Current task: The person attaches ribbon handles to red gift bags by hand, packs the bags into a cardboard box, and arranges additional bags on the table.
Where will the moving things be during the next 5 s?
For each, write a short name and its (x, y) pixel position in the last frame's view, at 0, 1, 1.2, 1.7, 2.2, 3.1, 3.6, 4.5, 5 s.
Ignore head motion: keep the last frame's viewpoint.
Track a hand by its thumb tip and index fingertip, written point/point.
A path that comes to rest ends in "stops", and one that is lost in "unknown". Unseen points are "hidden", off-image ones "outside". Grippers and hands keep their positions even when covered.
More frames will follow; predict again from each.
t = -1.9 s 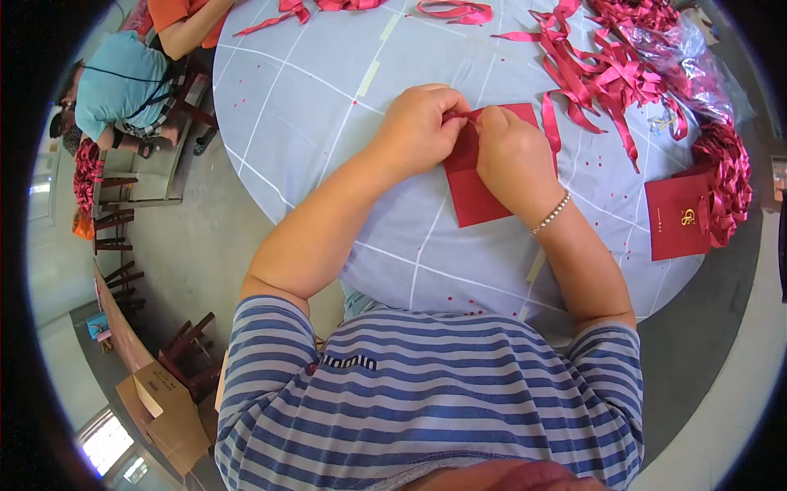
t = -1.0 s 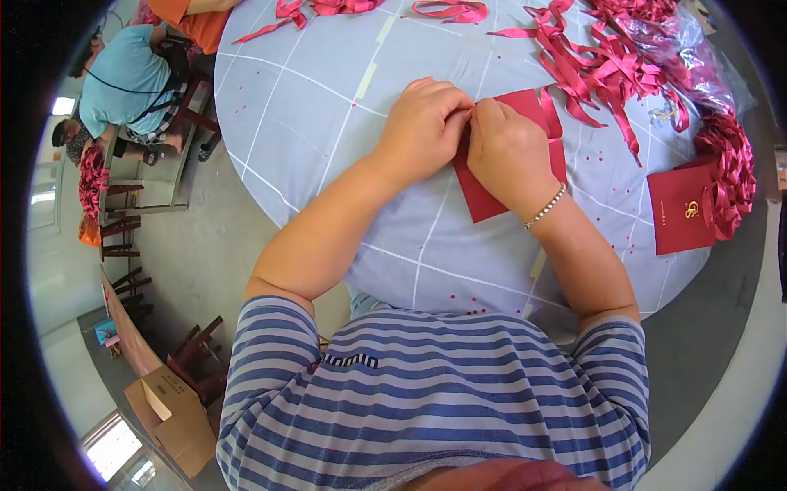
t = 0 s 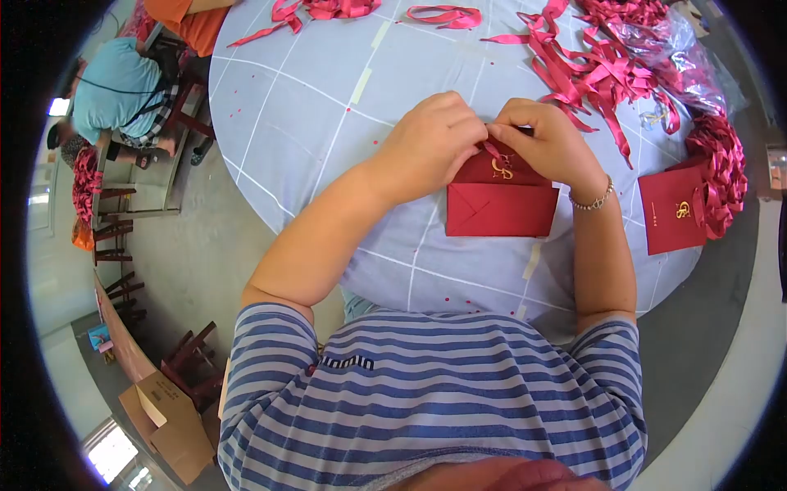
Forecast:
red gift bag with gold logo: (500, 182) (507, 202) (505, 202) (484, 198) (483, 206) (493, 165) stops
pink-red satin ribbon: (494, 150) (501, 167) (498, 166) (494, 172) (509, 175) (506, 136) (497, 143) stops
left hand: (473, 151)/(478, 137) (483, 163)/(497, 153) (481, 163)/(492, 153) (444, 130)/(439, 127) (487, 167)/(482, 150) (485, 125)/(484, 127) (487, 118)/(479, 116) (487, 123)/(486, 119) (483, 126)/(482, 117)
right hand: (494, 135)/(496, 133) (500, 146)/(501, 148) (494, 144)/(494, 147) (538, 124)/(545, 125) (572, 178)/(575, 168) (528, 105)/(513, 96) (508, 120)/(508, 116) (504, 121)/(502, 122) (504, 126)/(507, 126)

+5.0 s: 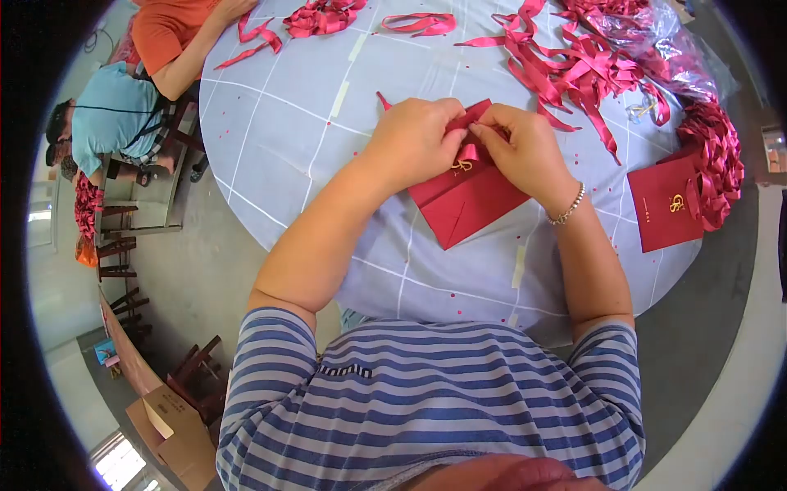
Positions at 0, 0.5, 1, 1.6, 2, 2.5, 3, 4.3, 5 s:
red gift bag with gold logo: (467, 176) (470, 183) (474, 192) (515, 213) (471, 174) (487, 237) (503, 256) (445, 147) (467, 175)
pink-red satin ribbon: (469, 151) (492, 165) (502, 177) (494, 158) (462, 134) (511, 179) (506, 198) (483, 96) (472, 98)
pink-red satin ribbon: hidden hidden hidden hidden hidden hidden hidden (549, 80) (554, 123)
left hand: (457, 133)/(455, 124) (459, 127)/(467, 128) (473, 133)/(477, 126) (419, 95)/(418, 90) (437, 97)/(433, 87) (504, 215)/(492, 203) (513, 249)/(517, 235) (447, 121)/(433, 90) (458, 141)/(453, 106)
right hand: (477, 132)/(481, 131) (488, 121)/(488, 123) (493, 115)/(488, 119) (516, 115)/(511, 122) (500, 106)/(496, 108) (489, 137)/(493, 168) (456, 164)/(457, 172) (572, 89)/(560, 76) (484, 139)/(495, 138)

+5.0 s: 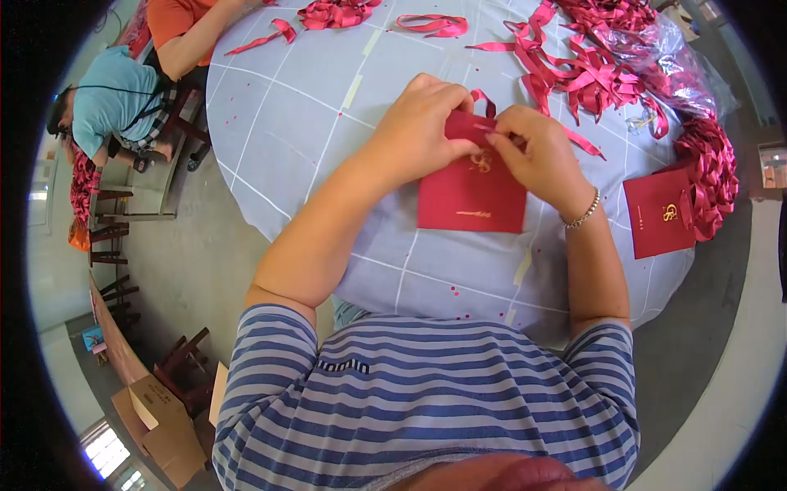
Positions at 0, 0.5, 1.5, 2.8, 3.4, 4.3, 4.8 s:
red gift bag with gold logo: (473, 174) (486, 169) (492, 180) (519, 228) (485, 186) (476, 185) (469, 184)
pink-red satin ribbon: (483, 101) (474, 100) (481, 103) (482, 145) (496, 117) (484, 116) (486, 105)
pink-red satin ribbon: (559, 129) (539, 120) (542, 120) (481, 173) (495, 132) (490, 135) (502, 133)
left hand: (467, 141)/(465, 107) (457, 140)/(453, 118) (460, 140)/(466, 123) (432, 134)/(441, 132) (452, 157)/(454, 136) (469, 144)/(477, 123) (463, 137)/(465, 133)
right hand: (492, 140)/(502, 140) (486, 130)/(483, 124) (481, 144)/(485, 140) (512, 195)/(508, 193) (537, 108)/(539, 107) (577, 128)/(577, 119) (579, 101)/(571, 93)

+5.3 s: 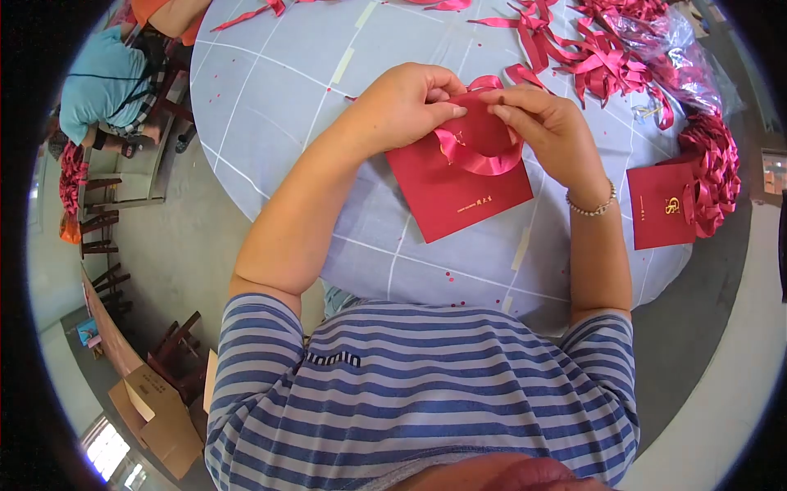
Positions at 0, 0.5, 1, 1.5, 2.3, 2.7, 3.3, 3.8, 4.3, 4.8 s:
red gift bag with gold logo: (459, 168) (460, 168) (466, 169) (465, 171) (470, 197) (468, 212) (483, 210) (480, 201) (483, 226) (498, 242)
pink-red satin ribbon: (484, 82) (488, 84) (489, 80) (489, 88) (494, 108) (431, 143) (450, 103) (502, 104) (475, 137) (508, 172)
pink-red satin ribbon: (482, 162) (470, 164) (478, 166) (485, 163) (488, 197) (482, 199) (492, 167) (498, 179) (515, 133) (474, 163)
left hand: (458, 115)/(462, 107) (459, 116)/(460, 103) (466, 117)/(469, 99) (470, 125)/(466, 103) (469, 142)/(483, 141) (435, 108)/(444, 101) (489, 152)/(479, 140) (491, 164)/(482, 153) (505, 208)/(510, 195) (517, 247)/(537, 229)
right hand: (498, 113)/(484, 102) (486, 119)/(483, 110) (483, 111)/(488, 107) (501, 98)/(496, 96) (495, 135)/(495, 133) (504, 153)/(505, 159) (496, 123)/(510, 132) (498, 121)/(493, 125) (505, 89)/(495, 94) (460, 150)/(440, 135)

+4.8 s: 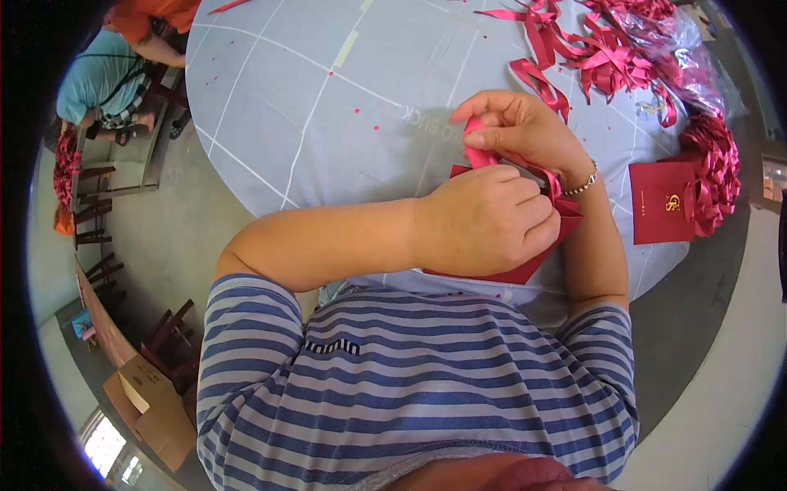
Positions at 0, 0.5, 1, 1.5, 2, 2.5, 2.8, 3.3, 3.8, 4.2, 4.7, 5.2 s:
red gift bag with gold logo: (504, 231) (458, 197) (511, 186) (655, 187) (640, 209) hidden hidden hidden hidden hidden hidden hidden
pink-red satin ribbon: (516, 160) (535, 126) (580, 143) hidden hidden hidden hidden hidden hidden hidden hidden hidden
pink-red satin ribbon: (482, 150) (501, 102) (555, 158) hidden hidden hidden hidden hidden hidden hidden hidden hidden
left hand: (524, 236)/(545, 219) (521, 175)/(530, 168) (540, 161)/(564, 129) (533, 186)/(536, 177) (431, 240)/(438, 220) (309, 247)/(301, 233) (303, 243)/(294, 231) (307, 242)/(305, 231) stops
right hand: (468, 135)/(447, 120) (525, 76)/(523, 69) (582, 178)/(582, 160) (680, 225)/(696, 224) (674, 196)/(683, 183) (279, 180)/(258, 173) (246, 232)/(224, 232) (241, 227)/(232, 224) (237, 227)/(231, 226) stops

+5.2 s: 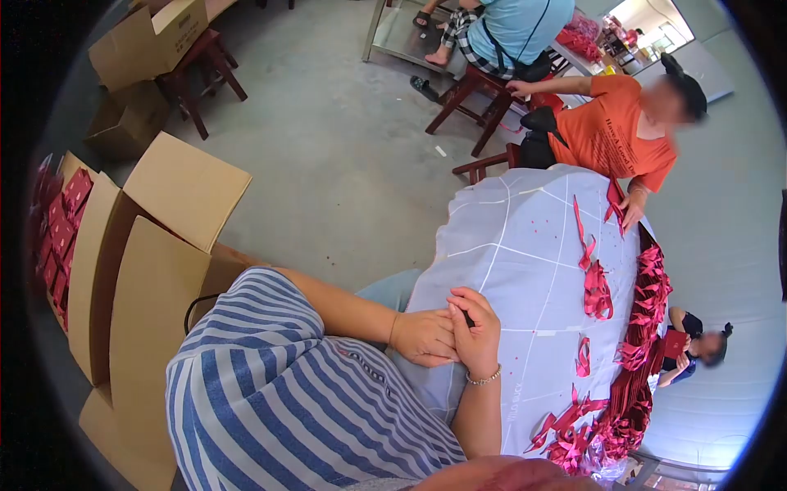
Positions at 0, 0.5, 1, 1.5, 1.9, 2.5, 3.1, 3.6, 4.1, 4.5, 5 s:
large cardboard box: (148, 298) (148, 298) (148, 298) (148, 298) (148, 298) (148, 298) (148, 298) (148, 298) (131, 346) (135, 374) (157, 361)
left hand: (444, 362)/(455, 361) (444, 362)/(456, 360) (378, 318)/(389, 308) (359, 343)/(382, 309) (361, 361)/(391, 325) (349, 378)/(381, 351) (324, 356)/(335, 320) (320, 343)/(336, 306) (108, 280)/(86, 273) (158, 403)/(159, 398) (190, 360)/(193, 352)
right hand: (454, 307)/(452, 300) (455, 309)/(453, 301) (432, 317)/(433, 307) (435, 318)/(445, 323) (434, 323)/(443, 326) (438, 323)/(445, 319) (454, 312)/(449, 305) (439, 318)/(440, 314) (435, 322)/(436, 321) (430, 323)/(432, 322) (432, 317)/(434, 314)

